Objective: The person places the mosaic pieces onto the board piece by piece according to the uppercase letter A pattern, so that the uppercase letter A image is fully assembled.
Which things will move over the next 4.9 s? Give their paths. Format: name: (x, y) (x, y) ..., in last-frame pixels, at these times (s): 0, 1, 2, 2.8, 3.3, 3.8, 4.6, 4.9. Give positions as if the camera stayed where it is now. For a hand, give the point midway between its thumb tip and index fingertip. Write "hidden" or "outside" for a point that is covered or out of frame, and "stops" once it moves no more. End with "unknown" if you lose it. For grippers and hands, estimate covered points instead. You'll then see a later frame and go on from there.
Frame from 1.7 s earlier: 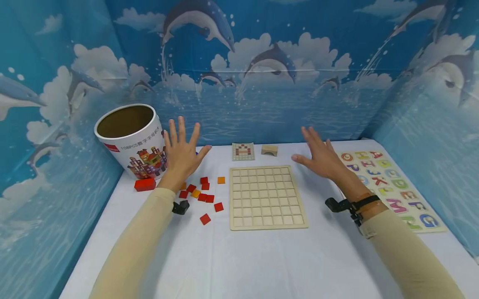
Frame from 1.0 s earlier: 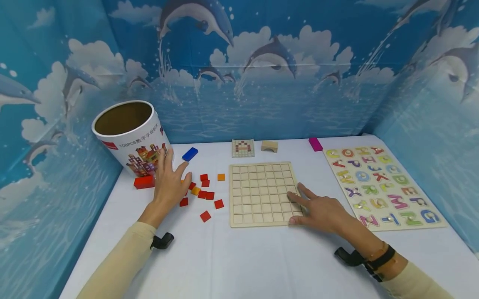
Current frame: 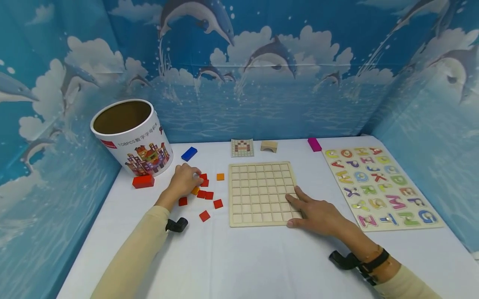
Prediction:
red square mosaic tile: (204, 176) (254, 167) (260, 167) stops
red square mosaic tile: (205, 183) (205, 183) (205, 183) (205, 183) (206, 182) (206, 180) (249, 173) (253, 174)
left hand: (210, 176) (259, 167) (254, 158) (207, 175) (214, 181) (214, 177) (257, 172) (260, 174)

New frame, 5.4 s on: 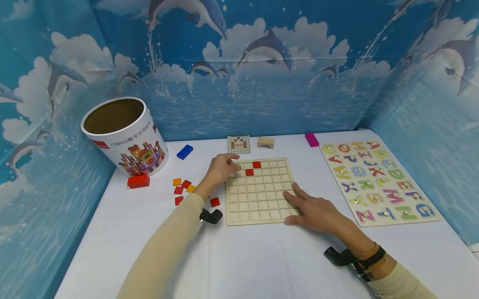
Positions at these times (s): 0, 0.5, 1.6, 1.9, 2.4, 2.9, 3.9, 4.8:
red square mosaic tile: hidden hidden (179, 200) (181, 193) (230, 177) (242, 180) stops
left hand: (247, 162) (186, 171) (188, 200) (193, 191) (239, 177) (249, 180) (185, 180) (186, 189)

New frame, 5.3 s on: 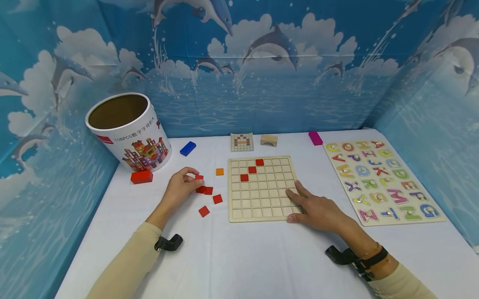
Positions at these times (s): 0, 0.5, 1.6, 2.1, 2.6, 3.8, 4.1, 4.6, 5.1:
red square mosaic tile: (199, 178) (255, 166) (269, 168) stops
red square mosaic tile: (189, 180) (189, 180) (189, 180) (189, 180) (189, 180) (247, 169) (275, 173) (281, 175) (280, 175)
left hand: (209, 177) (262, 167) (252, 152) (194, 159) (196, 179) (254, 169) (281, 173) (285, 175) (258, 168)

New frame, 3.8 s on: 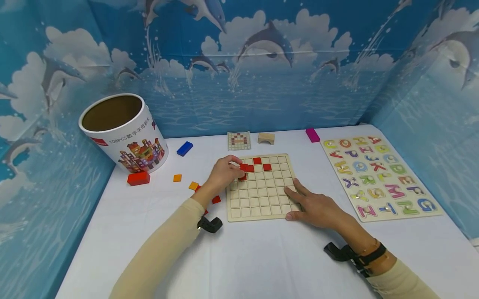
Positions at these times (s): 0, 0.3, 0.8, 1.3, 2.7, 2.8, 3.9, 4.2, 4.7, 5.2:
red square mosaic tile: (244, 168) (273, 171) (278, 174) stops
red square mosaic tile: (202, 211) (202, 211) (202, 211) (202, 211) (202, 212) (203, 210) (231, 193) (264, 181) (280, 181) (279, 182)
left hand: (251, 168) (278, 172) (283, 174) (255, 167) (215, 201) (214, 208) (240, 193) (271, 183) (286, 182) (273, 176)

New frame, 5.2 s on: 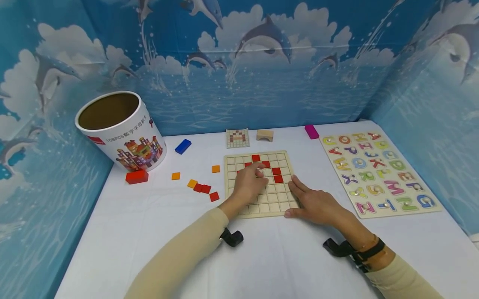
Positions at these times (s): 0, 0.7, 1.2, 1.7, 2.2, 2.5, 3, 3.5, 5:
red square mosaic tile: (214, 196) (214, 196) (213, 197) (225, 190) (272, 185) (280, 187) stops
left hand: (272, 174) (220, 194) (221, 198) (234, 190) (278, 186) (284, 188) (275, 182) (279, 188) (215, 187)

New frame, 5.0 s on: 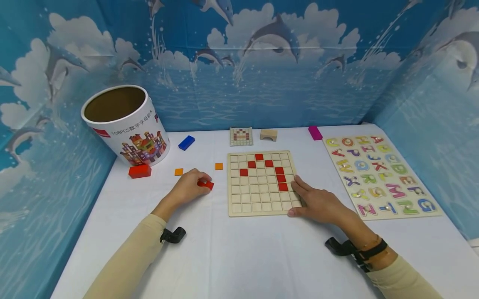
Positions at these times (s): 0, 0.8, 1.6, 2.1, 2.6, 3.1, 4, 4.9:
red square mosaic tile: (209, 185) (225, 175) (244, 180) stops
red square mosaic tile: (201, 185) (201, 185) (201, 185) (201, 185) (200, 188) (202, 188) (246, 188) (245, 188)
left hand: (218, 185) (235, 176) (252, 179) (213, 176) (208, 187) (211, 189) (250, 189) (212, 172)

